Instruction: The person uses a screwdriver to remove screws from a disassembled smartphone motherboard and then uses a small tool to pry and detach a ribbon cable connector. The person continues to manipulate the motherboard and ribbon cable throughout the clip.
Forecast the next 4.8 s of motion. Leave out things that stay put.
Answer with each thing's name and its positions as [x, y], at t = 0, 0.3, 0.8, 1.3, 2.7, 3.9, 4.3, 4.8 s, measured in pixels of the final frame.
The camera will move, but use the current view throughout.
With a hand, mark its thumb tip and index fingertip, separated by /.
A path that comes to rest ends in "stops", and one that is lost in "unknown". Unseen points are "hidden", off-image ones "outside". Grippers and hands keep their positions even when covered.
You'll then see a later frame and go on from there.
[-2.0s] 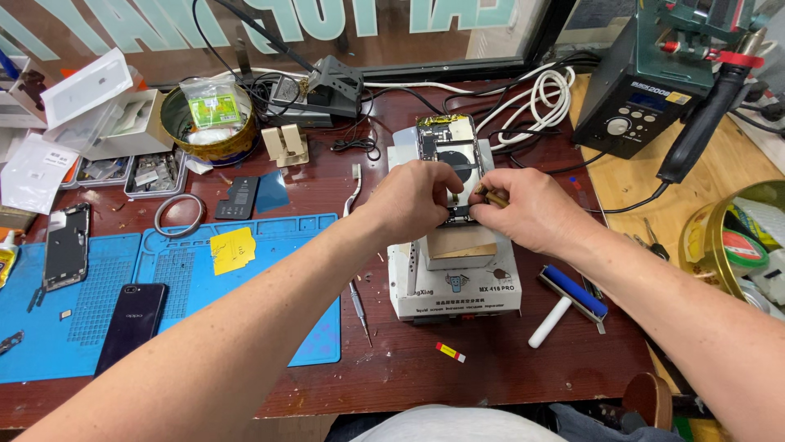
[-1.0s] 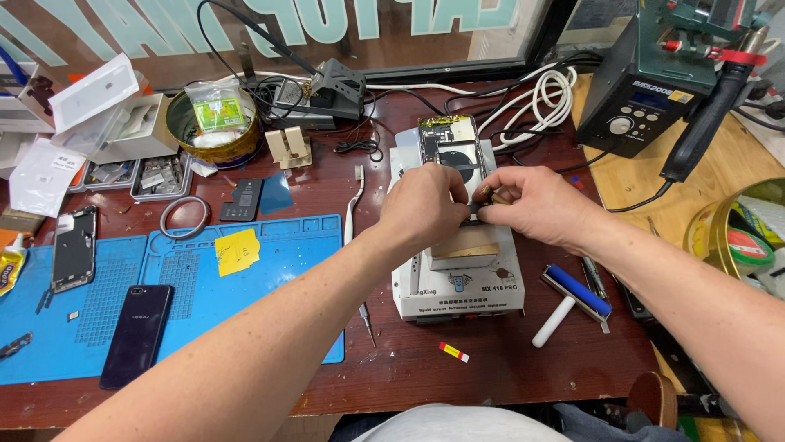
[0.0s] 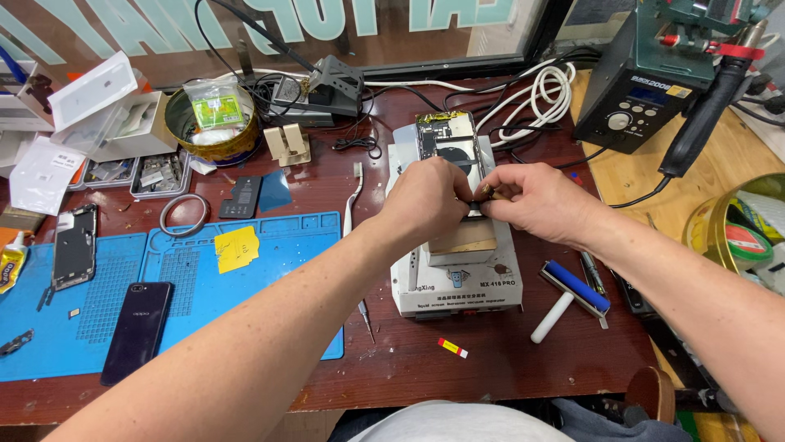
small brass screwdriver: [495, 194] [497, 193] [501, 197] [508, 190] [498, 189] [519, 190] [515, 196] [515, 200]
left hand: [460, 208]/[470, 199] [465, 212]/[466, 202] [467, 215]/[469, 205] [470, 211]/[469, 203] [465, 208]/[466, 202] [470, 206]/[465, 198] [474, 208]/[468, 200] [476, 211]/[474, 204]
right hand: [485, 210]/[478, 203] [489, 210]/[477, 204] [490, 213]/[481, 204] [493, 206]/[484, 193] [485, 202]/[488, 181] [505, 208]/[497, 185] [499, 211]/[494, 188] [495, 212]/[491, 192]

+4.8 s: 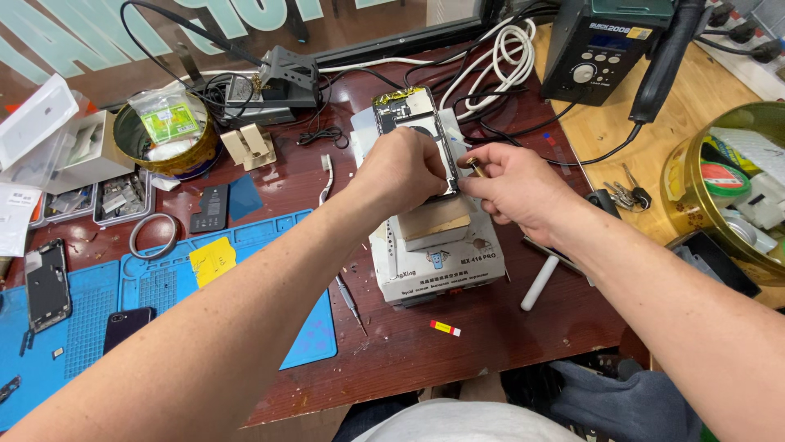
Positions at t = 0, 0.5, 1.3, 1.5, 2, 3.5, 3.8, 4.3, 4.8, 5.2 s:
small brass screwdriver: [478, 171] [479, 168] [497, 168] [499, 175] [507, 167] [506, 158] [508, 158] [488, 153] [465, 162] [459, 164]
left hand: [440, 189]/[438, 182] [441, 189]/[435, 178] [431, 173]/[429, 173] [430, 172]/[429, 173] [428, 168]/[430, 166] [439, 189]/[435, 178] [431, 185]/[434, 176] [437, 191]/[439, 180] [418, 170]/[428, 161] [410, 185]/[414, 177]
right hand: [459, 186]/[455, 166] [468, 179]/[459, 164] [481, 181]/[476, 176] [486, 187]/[480, 183] [490, 175]/[493, 180] [492, 164]/[483, 171] [495, 165]/[487, 173] [460, 174]/[464, 166] [449, 185]/[444, 170] [444, 184]/[441, 175]

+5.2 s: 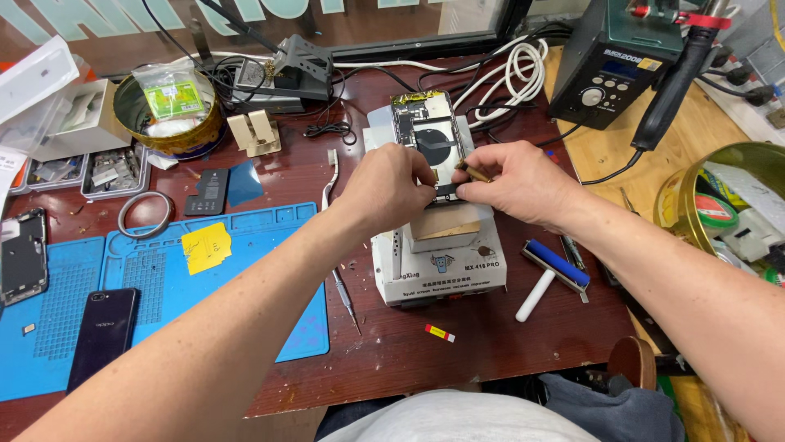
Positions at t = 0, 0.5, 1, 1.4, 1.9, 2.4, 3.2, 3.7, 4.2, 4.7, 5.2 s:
small brass screwdriver: [476, 174] [475, 170] [479, 167] [475, 168] [474, 167] [474, 168] [492, 153] [489, 155] [489, 157] [489, 161] [492, 155]
left hand: [426, 191]/[429, 183] [435, 208]/[437, 186] [445, 198]/[438, 181] [451, 193]/[442, 186] [446, 195]/[445, 185] [455, 202]/[447, 188] [452, 196]/[445, 180] [459, 204]/[445, 191] [456, 200]/[444, 189] [452, 203]/[444, 194] [445, 200]/[447, 185]
right hand: [460, 193]/[456, 183] [462, 191]/[462, 185] [474, 189]/[462, 184] [473, 194]/[466, 187] [470, 190]/[467, 188] [471, 192]/[472, 191] [477, 178]/[481, 169] [464, 188]/[475, 174] [469, 190]/[474, 171] [467, 195]/[472, 178] [470, 186]/[476, 169]

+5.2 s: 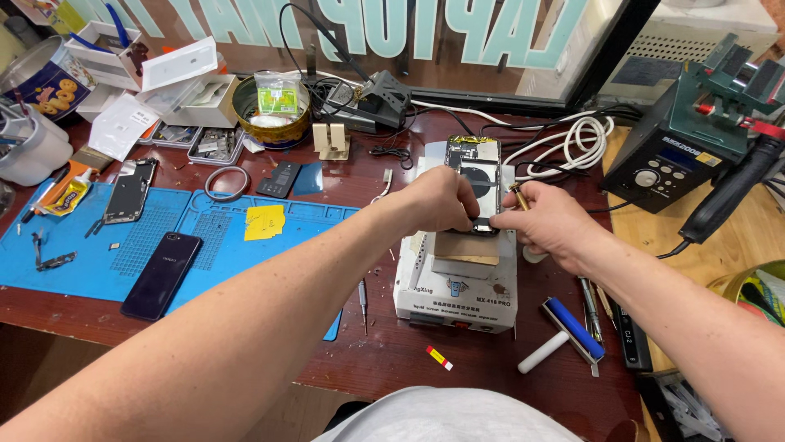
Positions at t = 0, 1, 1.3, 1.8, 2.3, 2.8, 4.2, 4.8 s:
small brass screwdriver: [521, 200] [502, 202] [505, 208] [502, 209] [503, 209] [501, 209] [506, 189] [504, 195]
left hand: [468, 228]/[473, 217] [465, 212]/[469, 209] [465, 218]/[468, 212] [467, 223]/[470, 215] [469, 223]/[469, 214] [456, 212]/[475, 203] [485, 208]/[476, 201] [483, 206]/[475, 206]
right hand: [494, 222]/[504, 210] [491, 212]/[491, 220] [487, 221]/[484, 213] [489, 226]/[486, 219] [490, 227]/[489, 219] [489, 225]/[490, 224] [496, 200]/[491, 205] [495, 204]/[492, 208]

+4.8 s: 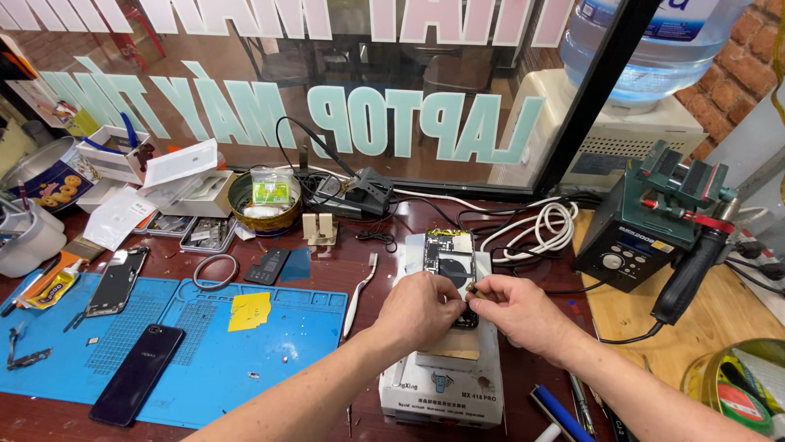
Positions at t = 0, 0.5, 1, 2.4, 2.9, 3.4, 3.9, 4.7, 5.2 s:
small brass screwdriver: [480, 293] [479, 292] [479, 294] [480, 295] [481, 300] [480, 302] [482, 303] stops
left hand: [460, 306]/[453, 304] [450, 316]/[452, 301] [450, 309]/[450, 302] [452, 324]/[449, 301] [445, 316]/[447, 306] [447, 317]/[450, 308] [433, 318]/[446, 306] [443, 335]/[447, 312] [447, 338]/[453, 314]
right hand: [472, 303]/[470, 306] [469, 300]/[470, 308] [470, 297]/[467, 306] [468, 307]/[464, 302] [467, 315]/[466, 311] [465, 312]/[468, 316] [468, 311]/[470, 318] [470, 318]/[480, 321] [470, 326]/[471, 317]

